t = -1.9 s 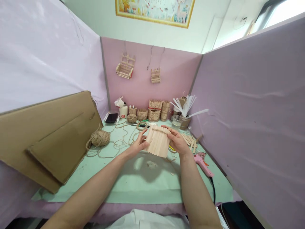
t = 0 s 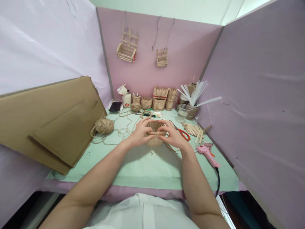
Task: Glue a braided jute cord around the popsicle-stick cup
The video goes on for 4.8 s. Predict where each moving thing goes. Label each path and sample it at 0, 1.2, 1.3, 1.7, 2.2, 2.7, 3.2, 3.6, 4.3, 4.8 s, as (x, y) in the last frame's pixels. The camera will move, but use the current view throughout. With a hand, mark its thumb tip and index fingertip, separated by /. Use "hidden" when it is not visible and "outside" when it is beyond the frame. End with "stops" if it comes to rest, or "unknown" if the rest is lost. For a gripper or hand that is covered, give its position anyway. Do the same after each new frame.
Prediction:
popsicle-stick cup: (155, 134) (153, 134) (153, 135) (153, 147) (155, 150) (155, 151) (155, 151) (154, 153) (152, 153) (150, 153)
braided jute cord: (167, 144) (165, 143) (165, 143) (169, 156) (170, 162) (169, 151) (170, 151) (172, 153) stops
left hand: (155, 136)/(154, 136) (150, 136)/(149, 136) (151, 136)/(149, 136) (150, 140)/(149, 138) (147, 142)/(148, 142) (147, 142)/(146, 142) (147, 141)/(145, 141) (146, 144)/(143, 143) (153, 133)/(153, 134) (158, 143)/(153, 143)
right hand: (159, 137)/(158, 134) (161, 137)/(160, 136) (161, 136)/(161, 135) (162, 136)/(162, 136) (164, 138)/(162, 134) (165, 139)/(167, 137) (166, 138)/(167, 138) (165, 141)/(162, 136) (164, 141)/(163, 137) (161, 141)/(160, 136)

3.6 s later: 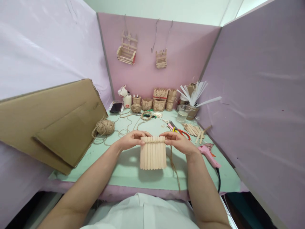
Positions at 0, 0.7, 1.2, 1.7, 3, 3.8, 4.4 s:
popsicle-stick cup: (153, 153) (151, 153) (150, 153) (150, 153) (156, 137) (154, 137) (153, 137)
pink hot glue gun: (208, 155) (208, 155) (208, 155) (208, 155) (207, 148) (183, 150) (181, 149)
left hand: (146, 144)/(143, 143) (151, 133)/(152, 135) (157, 143)/(152, 143) (153, 143)/(148, 142) (153, 139)/(151, 141) stops
right hand: (164, 142)/(161, 136) (163, 141)/(162, 138) (160, 141)/(159, 136) (164, 145)/(165, 143) (204, 148)/(208, 151) (186, 156)/(183, 165) (182, 156)/(180, 164)

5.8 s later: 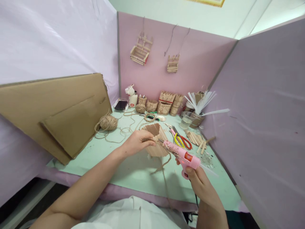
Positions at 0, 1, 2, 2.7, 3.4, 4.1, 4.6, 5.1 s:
popsicle-stick cup: (156, 141) (156, 141) (151, 135) (152, 136) (153, 138) (156, 149) (159, 143) (156, 135)
braided jute cord: (170, 157) (170, 157) (163, 149) (161, 144) (162, 141) (165, 161) (165, 161) (168, 139)
pink hot glue gun: (184, 156) (185, 157) (208, 167) stops
left hand: (156, 143)/(155, 144) (157, 144)/(153, 145) (152, 139)/(150, 142) (153, 140)/(151, 143) (157, 142)/(151, 143) (153, 136)/(153, 121) (157, 140)/(157, 134) (157, 138)/(152, 127)
right hand: (186, 165)/(177, 163) (186, 164)/(178, 163) (187, 151)/(188, 147) (161, 142)/(162, 144) (161, 139)/(163, 142) (165, 140)/(166, 139) (172, 137)/(171, 133) (173, 133)/(172, 131)

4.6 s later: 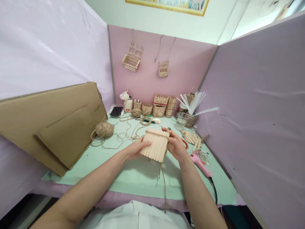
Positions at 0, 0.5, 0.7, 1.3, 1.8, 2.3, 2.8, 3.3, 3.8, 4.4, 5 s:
popsicle-stick cup: (155, 145) (152, 138) (153, 138) (153, 139) (154, 140) (154, 141) (156, 146) (155, 141) (154, 141) (152, 142) (152, 148)
braided jute cord: (162, 163) (164, 141) (164, 142) (165, 142) (165, 142) (166, 145) (167, 152) (163, 154) (162, 154) (166, 148) (166, 153)
left hand: (152, 142)/(153, 137) (153, 141)/(147, 131) (153, 142)/(147, 132) (154, 142)/(148, 132) (153, 142)/(148, 132) (152, 141)/(149, 134) (152, 146)/(153, 137) (154, 150)/(149, 129) (153, 151)/(148, 129) (148, 144)/(149, 135) (146, 145)/(153, 141)
right hand: (167, 138)/(166, 135) (167, 135)/(166, 132) (166, 135)/(164, 133) (166, 135)/(164, 133) (168, 135)/(166, 134) (170, 134)/(170, 131) (168, 139)/(170, 128) (162, 144)/(161, 130) (160, 144)/(157, 132) (168, 143)/(168, 125) (165, 142)/(163, 127)

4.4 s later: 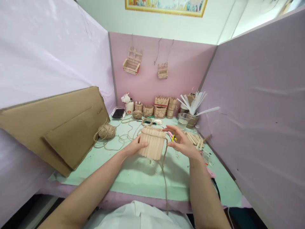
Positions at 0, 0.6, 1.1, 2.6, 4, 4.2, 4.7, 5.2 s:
braided jute cord: (166, 148) (166, 153) (161, 159) (159, 136) (161, 140) (162, 140) (162, 141) (164, 145)
left hand: (149, 144)/(150, 136) (146, 146)/(153, 142) (155, 147)/(147, 128) (149, 140)/(138, 124) (149, 142)/(145, 127) (149, 144)/(145, 126) (149, 146)/(148, 129) (151, 144)/(144, 126)
right hand: (167, 143)/(167, 125) (165, 142)/(162, 127) (157, 138)/(158, 128) (162, 137)/(162, 139) (162, 139)/(163, 143) (163, 139)/(164, 143) (162, 140)/(163, 143) (164, 140)/(164, 132)

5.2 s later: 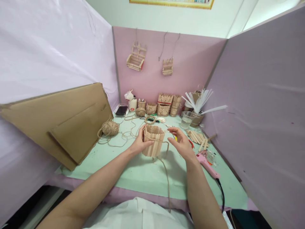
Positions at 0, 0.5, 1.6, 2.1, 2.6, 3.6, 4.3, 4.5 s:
braided jute cord: (168, 143) (167, 155) (169, 159) (165, 146) (165, 146) (165, 158) stops
pink hot glue gun: (207, 165) (207, 165) (207, 165) (202, 160) (203, 160) (173, 152) stops
left hand: (154, 141)/(147, 124) (157, 147)/(149, 124) (157, 150)/(147, 123) (154, 143)/(140, 120) (154, 143)/(138, 120) (155, 147)/(140, 121) unknown
right hand: (167, 138)/(168, 130) (157, 145)/(157, 132) (161, 143)/(162, 130) (202, 163)/(206, 161) (202, 160)/(206, 162) (170, 158)/(169, 160) stops

